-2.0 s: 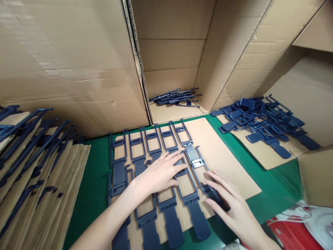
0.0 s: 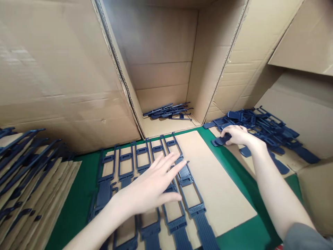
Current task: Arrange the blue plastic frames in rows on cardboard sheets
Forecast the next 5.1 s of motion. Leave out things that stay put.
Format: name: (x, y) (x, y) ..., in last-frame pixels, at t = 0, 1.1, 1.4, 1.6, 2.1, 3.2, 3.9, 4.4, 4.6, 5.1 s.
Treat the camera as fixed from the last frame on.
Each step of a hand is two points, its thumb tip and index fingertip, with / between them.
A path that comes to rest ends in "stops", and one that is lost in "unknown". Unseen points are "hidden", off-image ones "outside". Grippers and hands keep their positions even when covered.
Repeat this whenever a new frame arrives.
blue plastic frame: (229, 136) (254, 117) (237, 116) (219, 121) (213, 135) (208, 124) (207, 129) (192, 152) stops
left hand: (181, 195)/(186, 162) (189, 174)/(188, 156) stops
right hand: (228, 141)/(222, 137) (249, 115)/(246, 115) (235, 116)/(238, 112) (218, 118)/(224, 114) (220, 141)/(215, 134) (214, 126)/(213, 123) (214, 130)/(216, 129) (207, 161)/(198, 156) (201, 155)/(193, 151) (199, 155)/(195, 155)

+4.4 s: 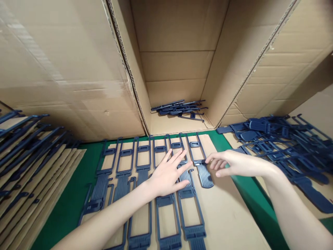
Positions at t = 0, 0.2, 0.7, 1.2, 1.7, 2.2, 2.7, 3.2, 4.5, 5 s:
blue plastic frame: (254, 149) (254, 149) (254, 149) (254, 149) (254, 148) (279, 140) (288, 124) (242, 168) (229, 221) (228, 227)
right hand: (216, 175)/(206, 166) (209, 166)/(200, 158) (206, 165)/(202, 163) (219, 150)/(214, 143) (247, 157)/(237, 143) (273, 142)/(259, 128) (302, 123)/(303, 112) (248, 176)/(242, 185) (228, 195)/(216, 186) (222, 199)/(210, 193)

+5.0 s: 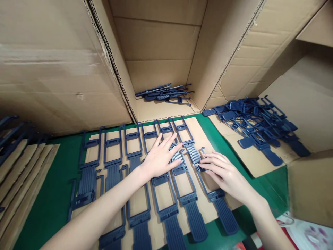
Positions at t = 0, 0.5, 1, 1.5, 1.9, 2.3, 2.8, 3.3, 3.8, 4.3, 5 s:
blue plastic frame: (257, 140) (257, 140) (257, 140) (257, 140) (257, 139) (256, 139) (253, 134) (228, 126) (204, 142) (204, 141) (199, 138)
right hand: (209, 170)/(199, 167) (206, 171)/(196, 168) (206, 169)/(196, 167) (213, 166)/(206, 156) (241, 146)/(246, 134) (248, 147)/(239, 140) (267, 142)/(253, 134) (235, 135)/(232, 132) (204, 159)/(203, 156) (209, 149)/(205, 145) (204, 150)/(200, 138)

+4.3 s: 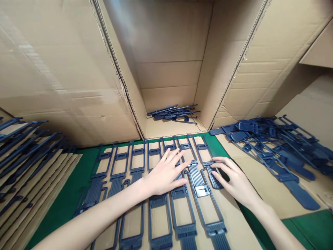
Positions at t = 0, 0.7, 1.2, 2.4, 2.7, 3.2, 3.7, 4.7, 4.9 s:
blue plastic frame: (208, 163) (203, 159) (203, 158) (205, 155) stops
blue plastic frame: (283, 175) (283, 175) (283, 175) (283, 175) (283, 175) (282, 174) (292, 161) (234, 189) (242, 195)
left hand: (189, 183)/(192, 163) (199, 183)/(201, 163) (199, 184)/(200, 163) (199, 182)/(201, 163) stops
right hand: (215, 172)/(211, 168) (210, 173)/(205, 159) (209, 175)/(204, 160) (236, 158)/(237, 146) (256, 160)/(260, 154) (271, 164)/(269, 160) (295, 157)/(302, 148) (227, 164)/(231, 170) (228, 165)/(234, 173)

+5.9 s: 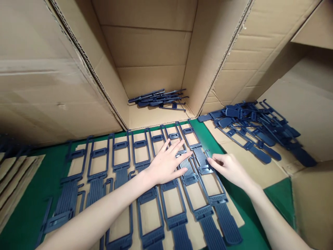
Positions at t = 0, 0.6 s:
right hand: (208, 159)/(222, 168) (208, 157)/(208, 161)

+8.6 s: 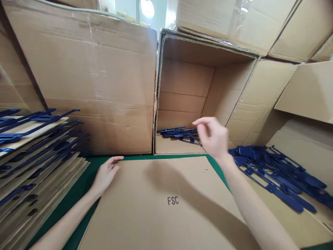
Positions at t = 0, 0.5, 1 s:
left hand: (120, 165)/(123, 159) (123, 167)/(129, 163) (116, 172)/(124, 161)

